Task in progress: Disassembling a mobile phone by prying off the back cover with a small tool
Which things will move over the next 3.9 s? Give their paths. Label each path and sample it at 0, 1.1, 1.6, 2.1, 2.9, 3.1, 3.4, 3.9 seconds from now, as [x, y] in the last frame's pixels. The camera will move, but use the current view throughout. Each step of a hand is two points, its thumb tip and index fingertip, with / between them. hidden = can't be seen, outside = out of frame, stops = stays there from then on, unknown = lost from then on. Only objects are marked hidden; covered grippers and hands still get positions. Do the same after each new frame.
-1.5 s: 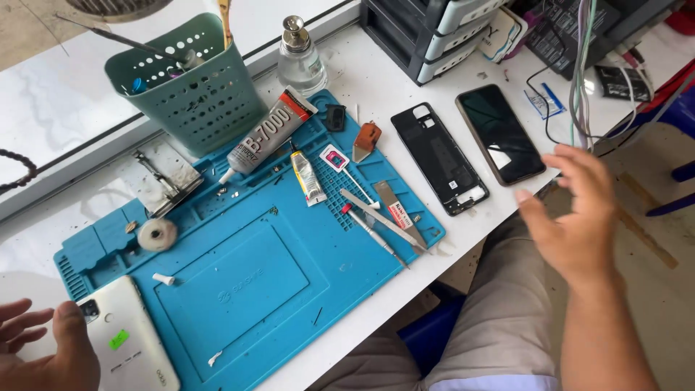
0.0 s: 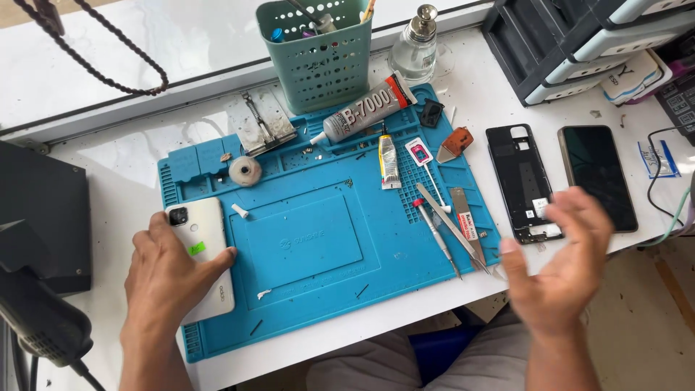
white smartphone with green sticker: [202, 258] [287, 219] [279, 224] [273, 227] stops
metal tweezers and red-capped screwdriver: [444, 230] [444, 230] [444, 230] [444, 230] [428, 225] [434, 225] [475, 204] [472, 204]
left hand: [233, 250]/[160, 216] [295, 218]/[255, 174] [296, 236]/[251, 194] [278, 226]/[244, 215] stops
right hand: [511, 240]/[548, 212] [285, 253]/[279, 213] [302, 249]/[297, 218] [418, 248]/[440, 212] [438, 233]/[443, 234] [438, 236]/[448, 230] [471, 215]/[487, 211] [469, 212]/[481, 195]

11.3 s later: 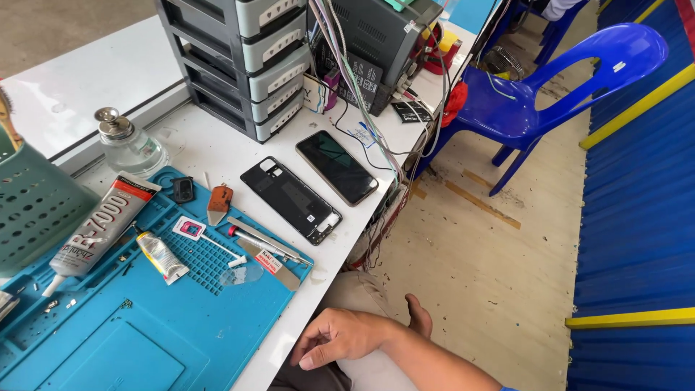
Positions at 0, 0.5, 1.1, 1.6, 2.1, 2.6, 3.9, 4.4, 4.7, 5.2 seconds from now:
white smartphone with green sticker: hidden hidden outside [64, 377] [84, 388] outside outside outside outside [90, 390]
small clear plastic pry pick: [241, 276] [241, 276] [241, 276] [241, 276] [241, 276] hidden [146, 339] stops
right hand: [303, 363]/[292, 360] [302, 346]/[296, 356] [306, 347]/[297, 355] [270, 312]/[265, 313] [243, 287]/[253, 276] [247, 277]/[254, 274] [136, 348]/[141, 340] [136, 349]/[144, 340] [138, 347]/[144, 340] [136, 353]/[141, 341]

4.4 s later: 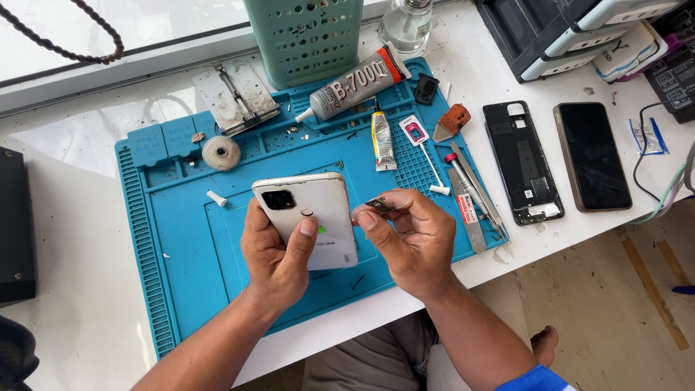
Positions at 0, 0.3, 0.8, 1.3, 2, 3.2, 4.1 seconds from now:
small clear plastic pry pick: [368, 211] [370, 211] [371, 211] [372, 211] [374, 216] [378, 217] [376, 227]
left hand: [306, 220]/[295, 212] [310, 222]/[298, 212] [313, 228]/[290, 201] [322, 231]/[290, 205] [324, 234]/[295, 207] [333, 235]/[309, 204] [336, 232]/[312, 213]
right hand: [363, 214]/[369, 210] [366, 213]/[369, 210] [366, 218]/[368, 210] [368, 219]/[371, 209] [368, 223]/[376, 213] [372, 224]/[379, 214] [374, 229]/[377, 226]

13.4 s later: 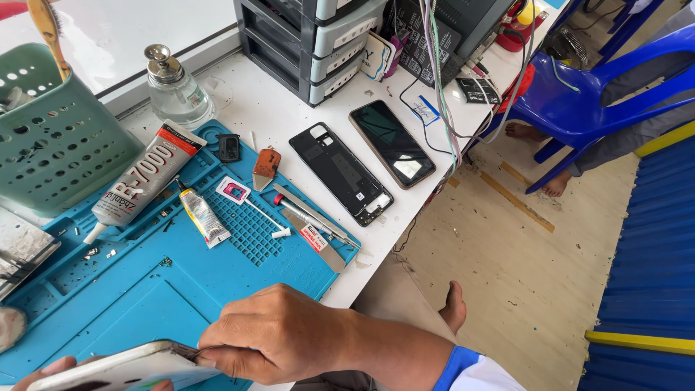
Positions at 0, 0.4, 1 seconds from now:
small clear plastic pry pick: [200, 356] [196, 375] [194, 374]
right hand: [207, 359]/[203, 350] [198, 375]/[200, 366] [195, 382]/[200, 369]

